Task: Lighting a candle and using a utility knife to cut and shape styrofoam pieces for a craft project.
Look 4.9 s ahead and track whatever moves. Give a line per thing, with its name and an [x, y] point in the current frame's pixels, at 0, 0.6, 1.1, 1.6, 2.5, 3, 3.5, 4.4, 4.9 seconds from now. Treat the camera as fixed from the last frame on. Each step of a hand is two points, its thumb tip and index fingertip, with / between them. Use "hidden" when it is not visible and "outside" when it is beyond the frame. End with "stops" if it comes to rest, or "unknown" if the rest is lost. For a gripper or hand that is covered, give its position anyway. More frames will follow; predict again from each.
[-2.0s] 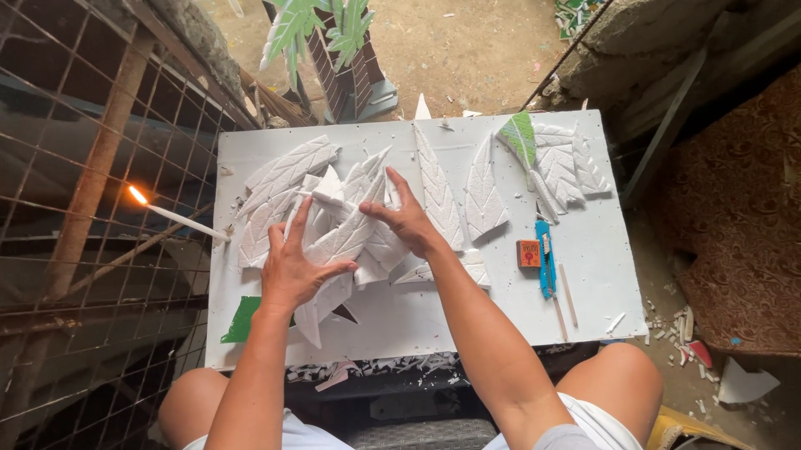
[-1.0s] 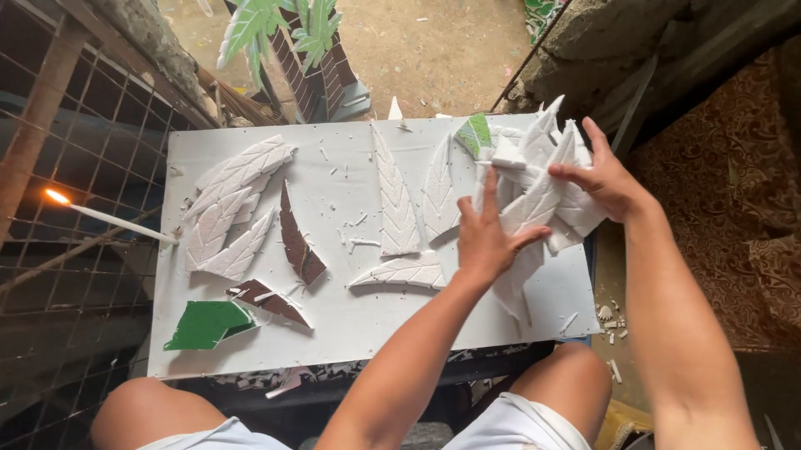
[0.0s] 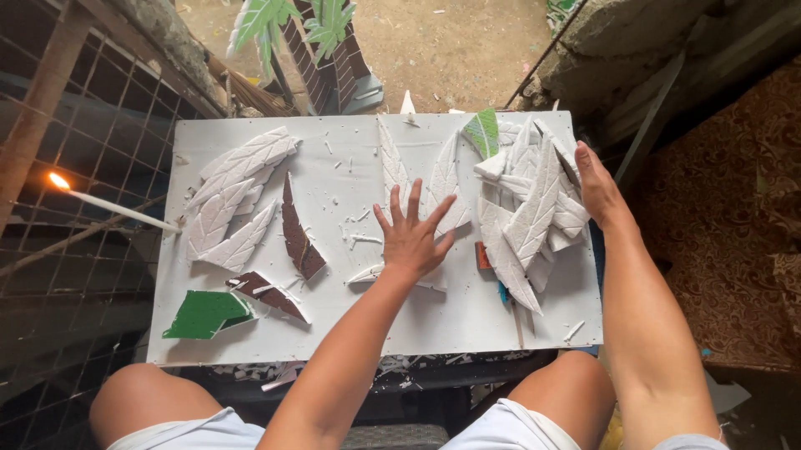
long straight white foam leaf: [393, 172] [384, 175] [381, 174] [360, 181] [346, 208] [331, 200] [340, 186] [328, 172] [328, 172]
curved white foam leaf: [444, 185] [444, 191] [442, 192] [401, 184] [379, 190] [363, 163] [400, 176] [400, 183] [397, 184]
long tapered white foam leaf: [244, 159] [244, 159] [244, 159] [244, 159] [244, 159] [244, 159] [244, 159] [244, 159] [274, 173]
left hand: [450, 235]/[452, 198] [436, 240]/[431, 209] [451, 234]/[417, 197] [417, 224]/[377, 206] [329, 275]/[312, 244] [346, 278]/[347, 243] [365, 249]/[359, 224] [282, 186]/[261, 156] [289, 194]/[260, 166]
right hand: [582, 140]/[579, 143] [579, 145]/[582, 140] [565, 147]/[571, 138] [578, 147]/[579, 140] [501, 165]/[511, 141] [353, 212]/[342, 194] [388, 219]/[386, 195] [384, 225]/[392, 193] [383, 226]/[391, 194]

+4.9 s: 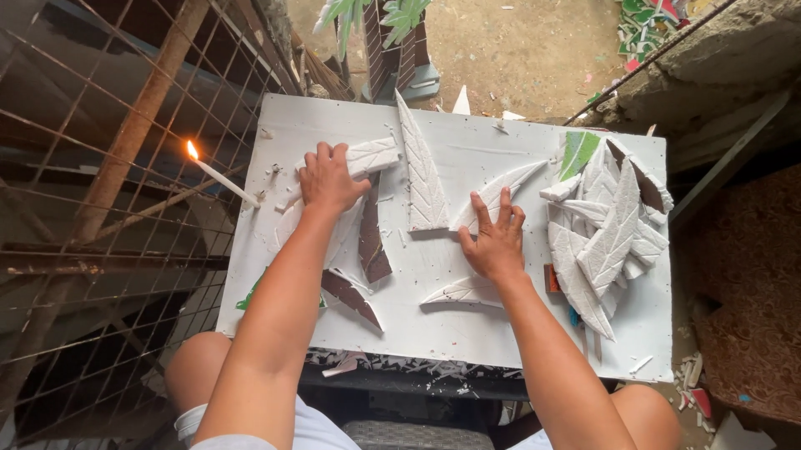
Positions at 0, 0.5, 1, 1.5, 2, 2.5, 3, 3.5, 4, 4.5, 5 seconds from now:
long tapered white foam leaf: [354, 160] [366, 185] [350, 150] [334, 128] [354, 211] [348, 220] [368, 226] [472, 232] [370, 180] [338, 156] [340, 155]
wide white foam leaf: [295, 199] [295, 199] [295, 199] [295, 199] [390, 264] [448, 286] [461, 307] [467, 330] stops
brown-backed curved foam leaf: [373, 240] [373, 240] [373, 240] [373, 240] [373, 240] [373, 240] [373, 240] [373, 240] [373, 240] [395, 275] [389, 304]
small curved white foam leaf: [328, 242] [347, 265] [346, 289] stops
left hand: [369, 183]/[343, 151] [372, 209]/[358, 176] [367, 177]/[347, 155] [362, 147]/[324, 126] [378, 219]/[338, 195] [348, 198]/[348, 206] [371, 234]/[364, 238] [406, 267]/[402, 262] [383, 209]/[375, 204] [362, 176]/[353, 176] [360, 178]/[347, 178]
right hand: [463, 231]/[473, 199] [464, 231]/[474, 199] [465, 231]/[473, 199] [464, 231]/[473, 198] [449, 233]/[459, 207] [470, 285]/[465, 260] [480, 292]/[477, 270] [485, 234]/[489, 227] [438, 227]/[440, 202] [391, 248]/[390, 227] [414, 229]/[421, 223]

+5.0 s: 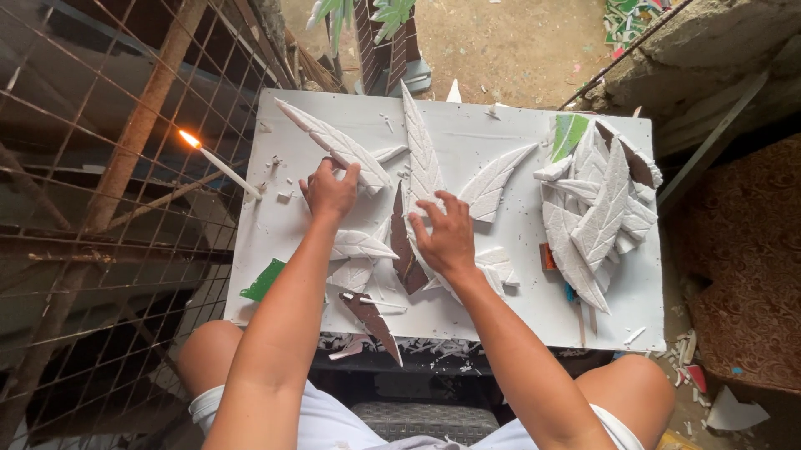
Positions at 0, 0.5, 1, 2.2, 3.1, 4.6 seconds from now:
long tapered white foam leaf: [338, 145] [341, 151] [344, 153] [375, 174] [380, 179] [390, 169]
slim curved white foam leaf: [382, 155] [382, 155] [382, 155] [382, 155] [382, 155] [317, 210]
left hand: [358, 167]/[346, 167] [359, 176]/[348, 175] [362, 176]/[353, 175] [408, 193]/[396, 194] [401, 190]/[391, 196] [312, 244]/[297, 235]
right hand: [413, 213]/[420, 207] [422, 221]/[425, 191] [429, 216]/[431, 196] [428, 213]/[432, 192] [434, 239]/[437, 218] [417, 200]/[435, 172]

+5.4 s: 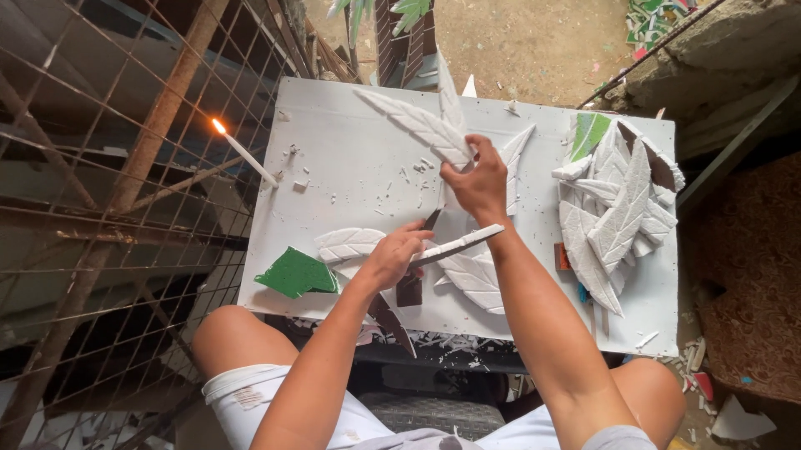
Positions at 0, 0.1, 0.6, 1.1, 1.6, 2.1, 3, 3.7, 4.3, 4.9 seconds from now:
long straight white foam leaf: [451, 110] [450, 106] [415, 142] [420, 148] [420, 148] [424, 153] stops
long tapered white foam leaf: [419, 125] [420, 124] [391, 162] [387, 165] [387, 165] [381, 163] [393, 164] stops
wide white foam leaf: [473, 278] [473, 278] [473, 278] [473, 278] [473, 278] [473, 278] [467, 276] [488, 268] [503, 278] [503, 278]
slim curved white foam leaf: [451, 247] [454, 249] [450, 253] [383, 186] [488, 184] [538, 189] [529, 243] stops
brown-backed curved foam leaf: [411, 275] [411, 275] [411, 275] [411, 275] [411, 275] [411, 275] [411, 275] [411, 275] [422, 263] [446, 281]
small curved white foam leaf: [350, 244] [350, 244] [364, 225] [388, 225] stops
left hand: [423, 248]/[436, 236] [426, 251]/[438, 240] [420, 258]/[435, 249] [363, 200]/[359, 192] [381, 188]/[380, 174] [448, 210]/[447, 171] [399, 179]/[391, 188] [432, 172]/[413, 190] [432, 170]/[414, 187] [429, 172]/[414, 184]
right hand: [446, 166]/[468, 139] [446, 163]/[469, 133] [424, 192]/[436, 161] [430, 180]/[431, 171] [485, 191]/[487, 182] [539, 198]/[540, 179] [463, 299]/[471, 257] [474, 287]/[502, 257] [383, 304]/[394, 287] [434, 320]/[453, 307]

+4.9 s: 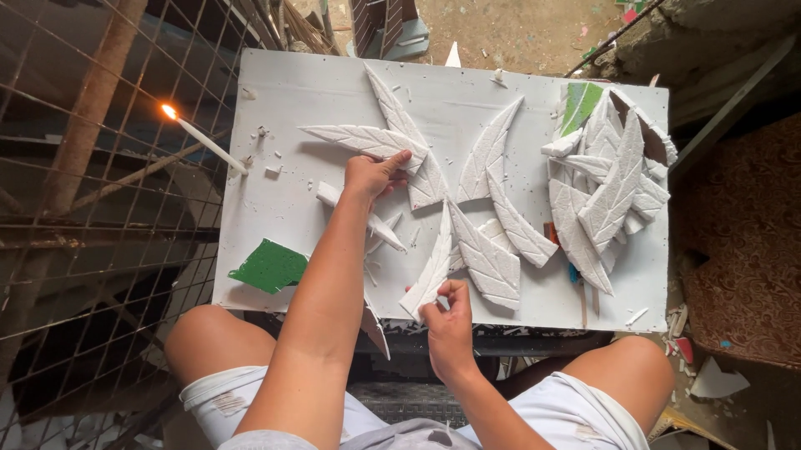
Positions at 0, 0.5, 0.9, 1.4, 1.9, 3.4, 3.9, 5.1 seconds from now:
brown-backed curved foam leaf: [432, 269] [467, 200] stops
brown-backed short foam leaf: [374, 329] [374, 329] [371, 319] [444, 259] [432, 252] stops
small white foam leaf: [562, 145] [562, 145] [562, 145] [562, 145] [562, 145] [562, 145] [555, 144] [474, 148]
right hand: [421, 309]/[440, 296] [460, 253]/[478, 228] [377, 336]/[368, 309] [472, 266]/[472, 241] [571, 211]/[572, 201] [556, 247]/[612, 214] [548, 165]/[556, 137] [465, 158]/[475, 133]

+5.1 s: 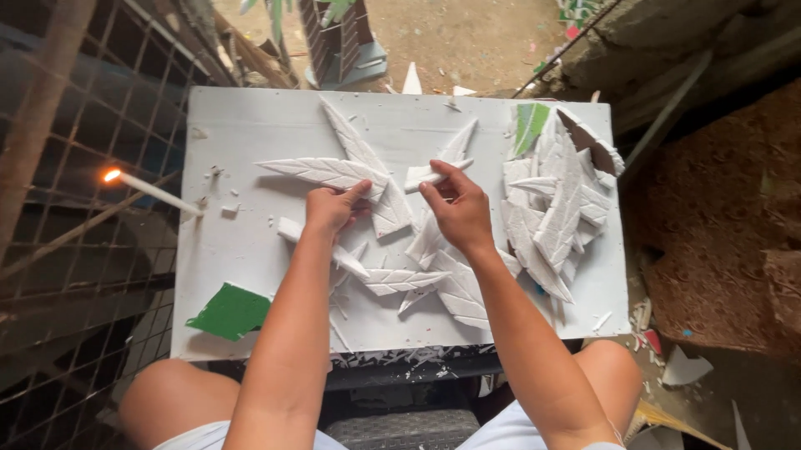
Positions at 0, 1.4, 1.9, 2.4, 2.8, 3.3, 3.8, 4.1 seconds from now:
small white foam leaf: [433, 175] [491, 213] stops
brown-backed notched foam leaf: [591, 141] [569, 108] [601, 136] [616, 137] stops
pointed white foam leaf: hidden hidden [588, 195] [582, 189] [605, 167] [651, 149] [572, 201] [572, 201]
right hand: [424, 187]/[432, 161] [548, 111]/[563, 100] [621, 161]/[630, 151] [587, 209]/[601, 185] [619, 191]/[630, 180] [653, 180]/[671, 176] [615, 187]/[613, 183] [593, 160]/[591, 156]

